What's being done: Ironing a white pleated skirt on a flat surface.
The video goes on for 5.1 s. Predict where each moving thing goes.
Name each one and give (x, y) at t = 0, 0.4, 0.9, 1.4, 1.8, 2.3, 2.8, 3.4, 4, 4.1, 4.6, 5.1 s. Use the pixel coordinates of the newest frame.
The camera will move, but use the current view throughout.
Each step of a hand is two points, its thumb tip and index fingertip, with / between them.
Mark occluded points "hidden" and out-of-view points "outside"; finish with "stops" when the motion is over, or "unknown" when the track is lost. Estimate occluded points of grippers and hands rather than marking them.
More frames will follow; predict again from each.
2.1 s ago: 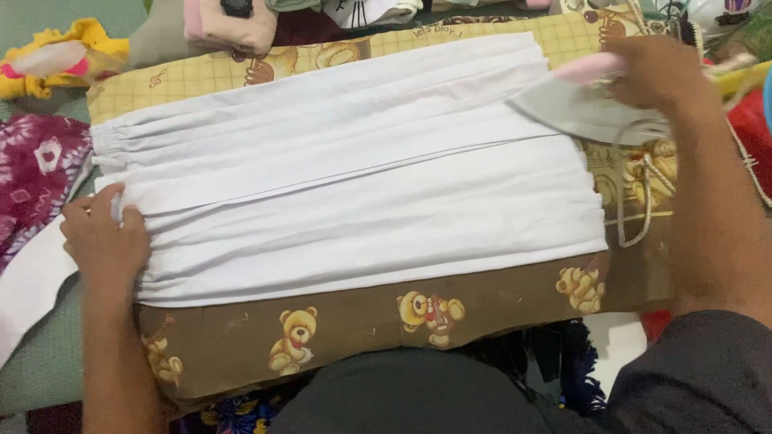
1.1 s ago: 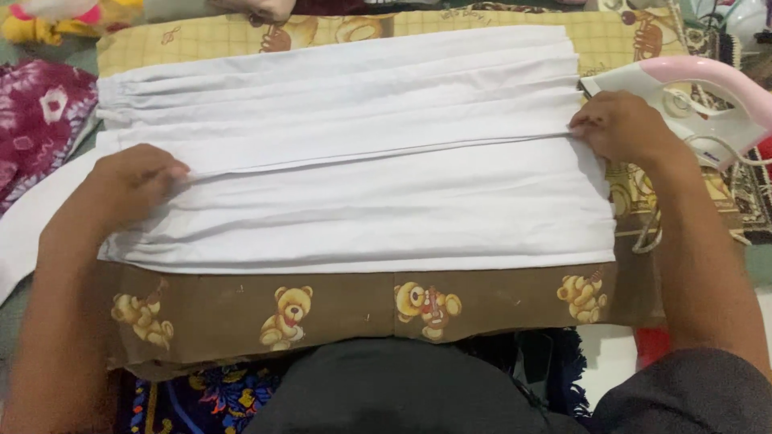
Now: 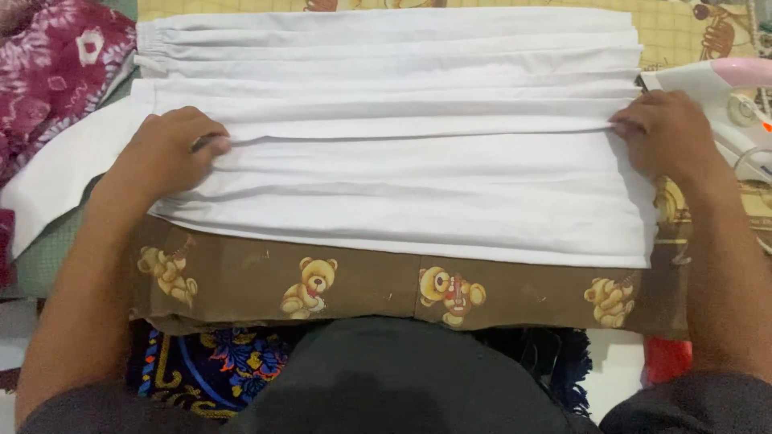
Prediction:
pink and white iron: (721, 106) (721, 106) (712, 113) (658, 101) (526, 118) (434, 139) (193, 159) (465, 132) (463, 141) (410, 141) (201, 156) (517, 124)
white pleated skirt: (398, 135) (394, 137) (363, 138) (357, 138) (374, 144) (369, 152) (371, 158) (381, 149) (375, 152) (381, 150) (408, 146) (389, 150)
left hand: (229, 153)/(223, 139) (231, 131)/(232, 111) (373, 149)/(380, 108) (370, 147)/(376, 107) (335, 143)/(339, 105) (178, 140)/(161, 122) (164, 139)/(167, 121) (191, 147)/(173, 122) (246, 143)/(244, 109) (234, 139)/(234, 108) (183, 136)/(190, 107) (176, 138)/(182, 112)
right hand: (620, 132)/(621, 128) (619, 119)/(627, 117) (710, 111)/(745, 85) (668, 93)/(690, 61) (557, 103)/(560, 67) (471, 116)/(473, 86) (249, 134)/(242, 99) (510, 126)/(510, 83) (504, 131)/(503, 91) (455, 120)/(448, 88) (261, 135)/(248, 104) (549, 107)/(551, 84)

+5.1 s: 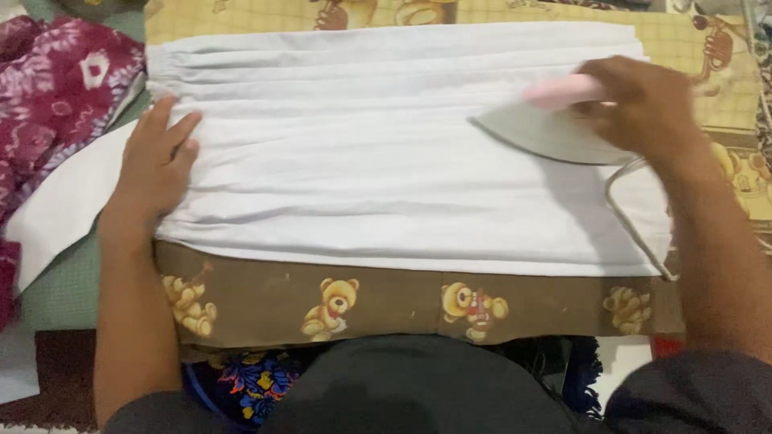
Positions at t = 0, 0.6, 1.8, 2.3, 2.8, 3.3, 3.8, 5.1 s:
pink and white iron: (557, 123) (562, 129) hidden hidden hidden (707, 93) stops
white pleated skirt: (408, 151) (400, 154) (395, 166) (431, 172) (431, 145) (396, 153) (376, 149) (379, 146)
left hand: (193, 144)/(198, 116) (192, 151)/(193, 122) (179, 158)/(181, 127) (224, 128)/(232, 118) (229, 119)/(227, 114) (250, 128)/(247, 124) (257, 130)/(256, 125) (274, 144)/(276, 136)
right hand: (573, 105)/(576, 82) (553, 115)/(552, 86) unknown

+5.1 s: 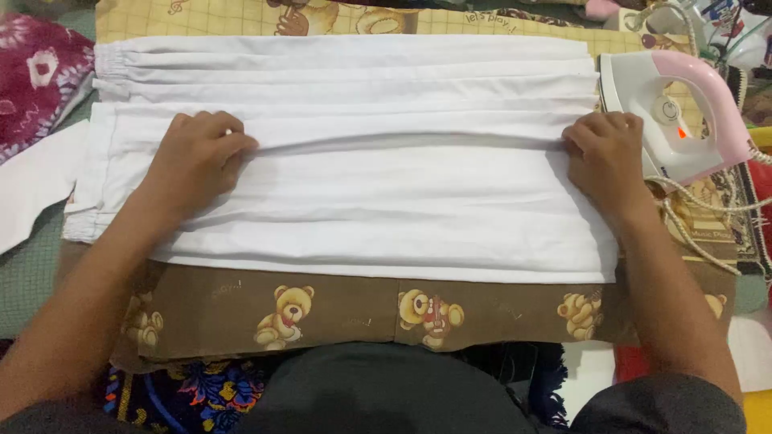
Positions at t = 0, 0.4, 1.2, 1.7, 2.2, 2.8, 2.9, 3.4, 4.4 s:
left hand: (248, 154)/(250, 146) (246, 163)/(247, 139) (261, 158)/(263, 142) (267, 163)/(268, 149) (275, 170)/(274, 169) (261, 152)/(260, 148) (265, 159)/(265, 155) (254, 149)/(256, 124) (255, 150)/(257, 148)
right hand: (572, 150)/(567, 145) (567, 151)/(558, 132) (561, 159)/(557, 152) (567, 160)/(564, 155) (563, 163)/(560, 156) (565, 143)/(565, 142) (567, 150)/(566, 149) (554, 138)/(558, 131) (574, 142)/(566, 138)

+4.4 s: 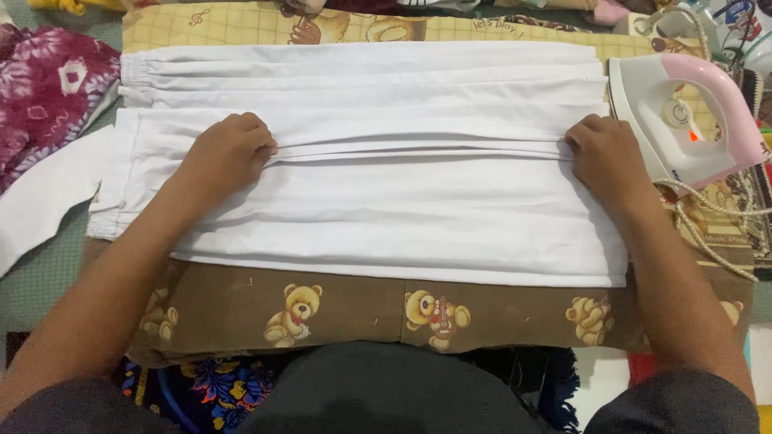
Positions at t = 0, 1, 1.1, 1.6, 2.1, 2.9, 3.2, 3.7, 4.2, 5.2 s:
pink and white iron: (682, 118) (682, 118) (682, 118) (682, 118) (686, 113) (590, 121) (538, 114) (515, 113) (661, 133) (724, 123)
white pleated skirt: (368, 159) (366, 157) (364, 154) (348, 159) (351, 163) (353, 164) (358, 165) (341, 163) (346, 164) (359, 159)
left hand: (268, 152)/(270, 151) (296, 144)/(286, 119) (298, 141)/(289, 116) (491, 176)/(491, 136) (488, 182)/(486, 143) (457, 155)/(459, 141) (387, 129)/(375, 130) (311, 116)/(297, 128) (356, 121)/(350, 102) (555, 101)/(562, 86)
right hand: (578, 146)/(570, 142) (567, 165)/(589, 136) (568, 164)/(591, 136) (569, 167)/(594, 139) (699, 109)/(729, 82) (634, 104)/(621, 83) (579, 97)/(565, 75) (560, 93)/(546, 75) (710, 123)/(706, 100) (585, 147)/(587, 128)

